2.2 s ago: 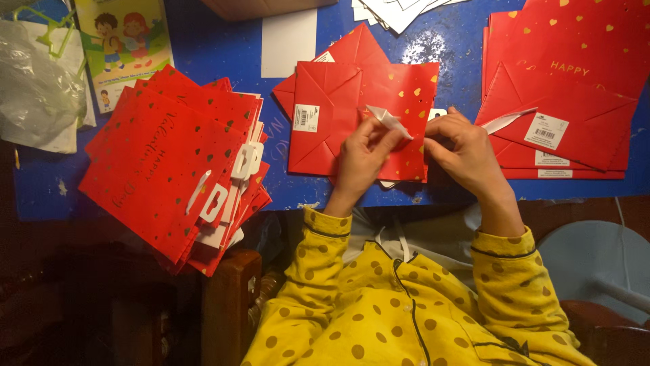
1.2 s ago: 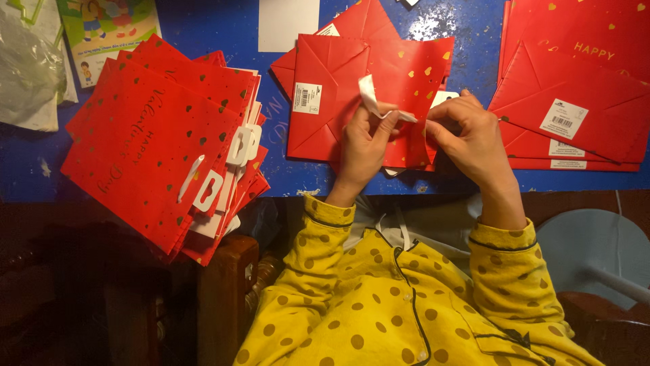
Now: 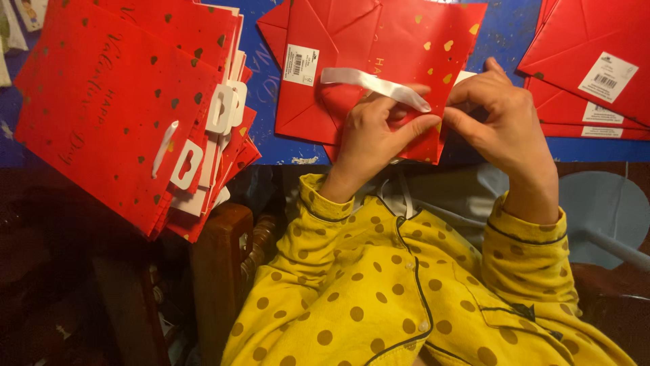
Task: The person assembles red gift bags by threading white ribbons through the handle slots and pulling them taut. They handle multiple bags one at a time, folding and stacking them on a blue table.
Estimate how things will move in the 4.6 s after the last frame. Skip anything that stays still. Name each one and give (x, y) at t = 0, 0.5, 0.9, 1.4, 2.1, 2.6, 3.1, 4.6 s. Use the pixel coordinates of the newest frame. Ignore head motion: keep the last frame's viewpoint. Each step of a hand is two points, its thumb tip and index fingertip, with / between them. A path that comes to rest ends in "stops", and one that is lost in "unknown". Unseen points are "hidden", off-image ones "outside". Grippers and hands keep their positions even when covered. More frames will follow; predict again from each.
red gift bag with gold hearts: (376, 76) (376, 77) (373, 75) (368, 77) (365, 77) (366, 87) (364, 89) (370, 82)
white satin ribbon: (376, 84) (374, 78) (368, 88) (358, 87) (369, 83) (332, 62) (373, 118) (373, 86)
left hand: (427, 120)/(420, 97) (421, 109)/(417, 98) (405, 100)/(411, 98) (381, 89)/(390, 87) (401, 103)/(407, 93) (337, 72)/(362, 51) (340, 73)/(370, 79) (419, 56)/(420, 48)
right hand: (445, 115)/(450, 108) (445, 128)/(449, 116) (440, 127)/(443, 115) (427, 118)/(431, 108) (424, 115)/(416, 104) (433, 115)/(422, 111) (434, 105)/(432, 79) (437, 98)/(450, 49)

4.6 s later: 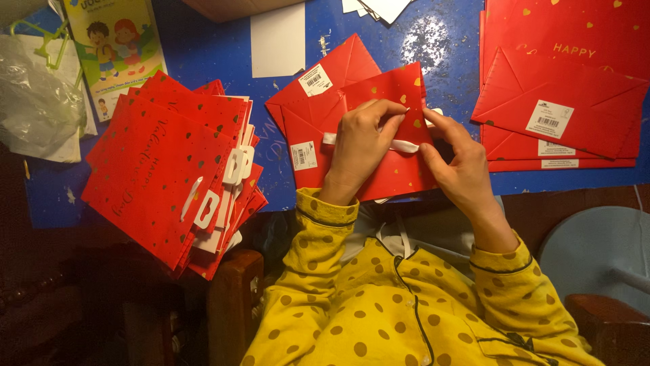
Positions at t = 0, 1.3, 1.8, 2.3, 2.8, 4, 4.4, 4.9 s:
white satin ribbon: (366, 141) (371, 147) (387, 149) (386, 153) (370, 123) (376, 115) stops
left hand: (401, 115)/(401, 109) (413, 112)/(405, 108) (409, 120)/(408, 105) (407, 127)/(411, 106) (365, 96)/(367, 74) (365, 95)/(374, 81) (363, 94)/(372, 80) (366, 95)/(377, 82)
right hand: (422, 147)/(425, 108) (424, 116)/(423, 110) (438, 112)/(439, 112) (446, 109)/(446, 109) (455, 108)/(453, 109) (433, 124)/(439, 112) (432, 123)/(439, 111) (442, 116)/(444, 116)

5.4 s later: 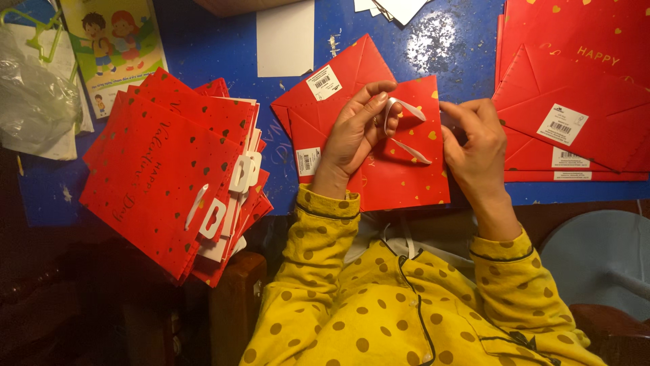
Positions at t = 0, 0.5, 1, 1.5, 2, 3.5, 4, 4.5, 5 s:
white satin ribbon: (390, 114) (401, 115) (419, 119) (418, 122) (424, 122) (423, 127) (431, 129) stops
left hand: (380, 95)/(394, 86) (392, 101)/(405, 93) (410, 114)/(417, 102) (413, 118)/(419, 104) (422, 125)/(423, 104) (428, 127)/(429, 105) (426, 124)/(426, 108) (426, 118)/(428, 102) (425, 112)/(430, 97)
right hand: (441, 125)/(443, 104) (464, 108)/(465, 113) (473, 108)/(480, 107) (451, 118)/(449, 116) (462, 124)/(461, 105) (437, 124)/(440, 118) (457, 111)/(459, 116) (460, 113)/(471, 98) (426, 128)/(436, 114)

